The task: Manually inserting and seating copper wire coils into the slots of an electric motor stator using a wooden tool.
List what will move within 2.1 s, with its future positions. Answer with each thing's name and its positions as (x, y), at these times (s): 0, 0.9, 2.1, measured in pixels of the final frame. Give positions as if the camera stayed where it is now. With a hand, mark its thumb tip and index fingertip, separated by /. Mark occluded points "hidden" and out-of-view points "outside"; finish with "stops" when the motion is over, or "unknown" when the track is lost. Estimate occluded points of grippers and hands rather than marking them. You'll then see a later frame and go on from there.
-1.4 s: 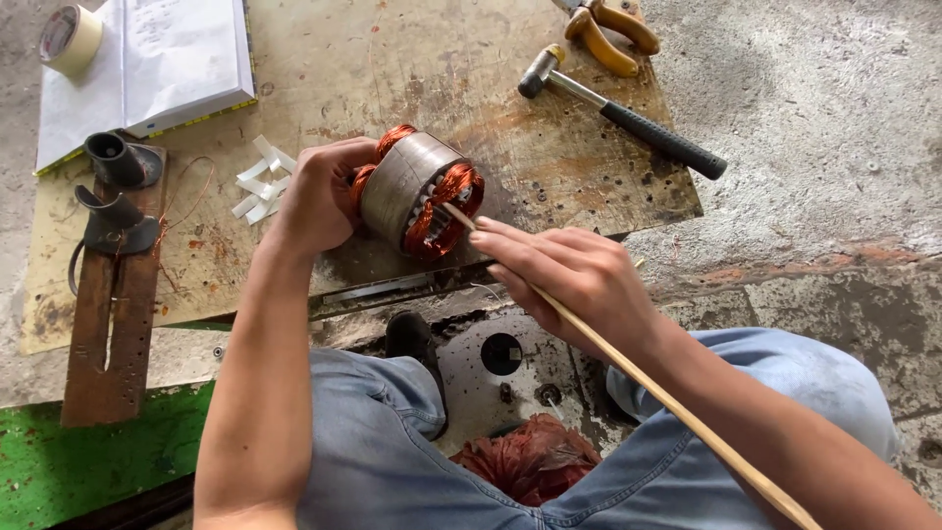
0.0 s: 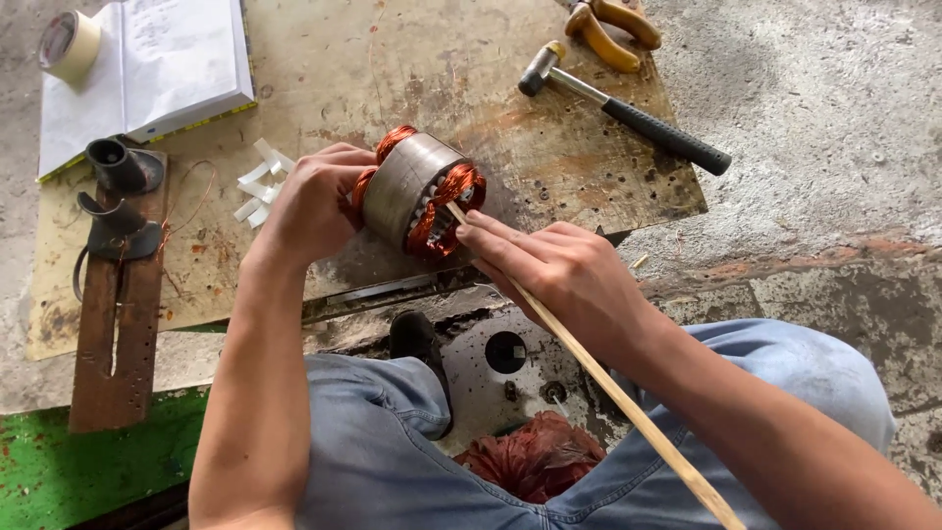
long wooden stick: (596, 371) (623, 364) hidden
left hand: (367, 208)/(390, 199) (365, 208)/(389, 195) (357, 203)/(393, 178)
right hand: (489, 263)/(462, 236) (485, 253)/(459, 230) (588, 142)/(594, 131)

